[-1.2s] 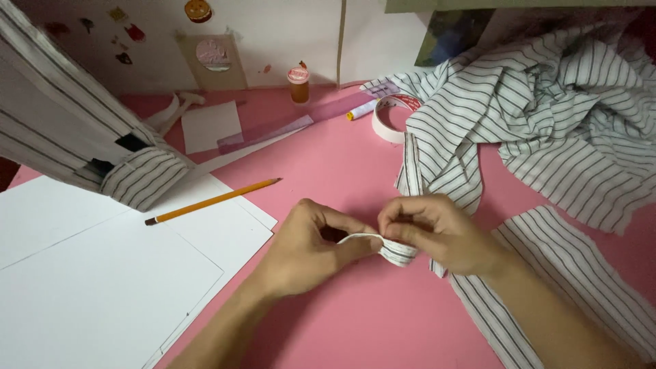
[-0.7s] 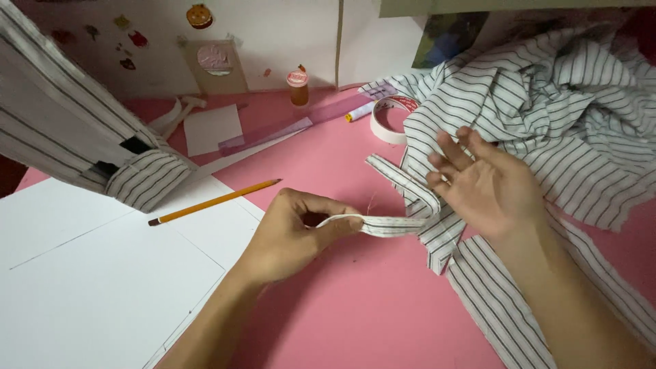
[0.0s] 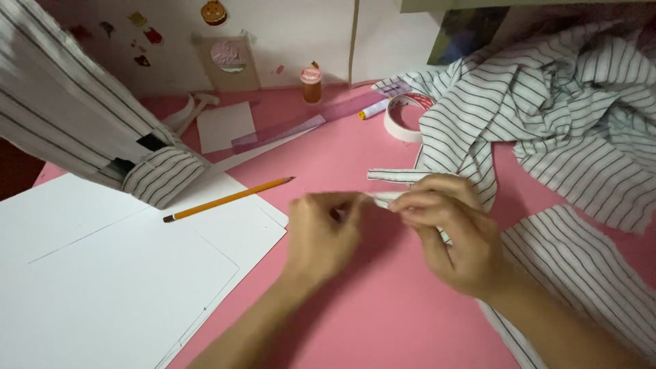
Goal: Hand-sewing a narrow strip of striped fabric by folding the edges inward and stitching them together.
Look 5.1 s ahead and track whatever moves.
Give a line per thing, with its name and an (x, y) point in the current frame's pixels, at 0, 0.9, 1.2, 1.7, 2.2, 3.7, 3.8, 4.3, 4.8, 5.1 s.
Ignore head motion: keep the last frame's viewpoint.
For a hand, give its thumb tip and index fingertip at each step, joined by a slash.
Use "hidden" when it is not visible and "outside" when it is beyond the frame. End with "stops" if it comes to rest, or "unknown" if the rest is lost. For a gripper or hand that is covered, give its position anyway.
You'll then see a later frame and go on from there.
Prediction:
narrow striped fabric strip: (392, 199) (397, 184) (403, 192) (403, 197) (394, 224) (409, 191) (404, 185) (413, 202) (413, 225) (407, 221)
sewing needle with thread: hidden hidden (387, 208) (385, 212) hidden (382, 194) (384, 191) (394, 205) (404, 220) hidden
left hand: (356, 205)/(351, 227) (358, 203)/(363, 199) (369, 213)/(373, 203) (371, 220)/(376, 209) (370, 230)/(376, 220) (361, 199)/(368, 196) (355, 214)/(379, 198) (349, 221)/(389, 208) (389, 231)/(400, 224) (374, 230)/(386, 231)
right hand: (409, 211)/(407, 215) (410, 201)/(402, 192) (398, 214)/(390, 210) (400, 219)/(394, 179) (398, 228)/(384, 222) (396, 208)/(399, 194) (400, 203)/(409, 198) (423, 185)/(420, 172) (406, 192)/(401, 198) (465, 147)/(467, 159)

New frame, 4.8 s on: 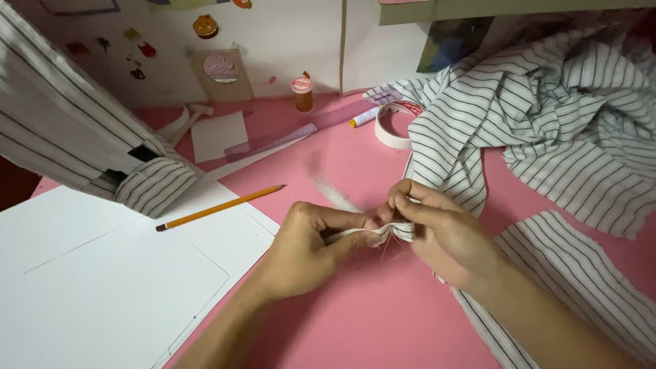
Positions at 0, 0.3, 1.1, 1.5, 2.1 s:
left hand: (374, 238)/(385, 230) (359, 236)/(371, 238) (365, 242)/(370, 231) (366, 237)/(374, 229) (369, 239)/(372, 237)
right hand: (391, 198)/(387, 204) (451, 152)/(453, 164) (458, 151)/(440, 149) (409, 220)/(403, 217) (399, 233)/(389, 224)

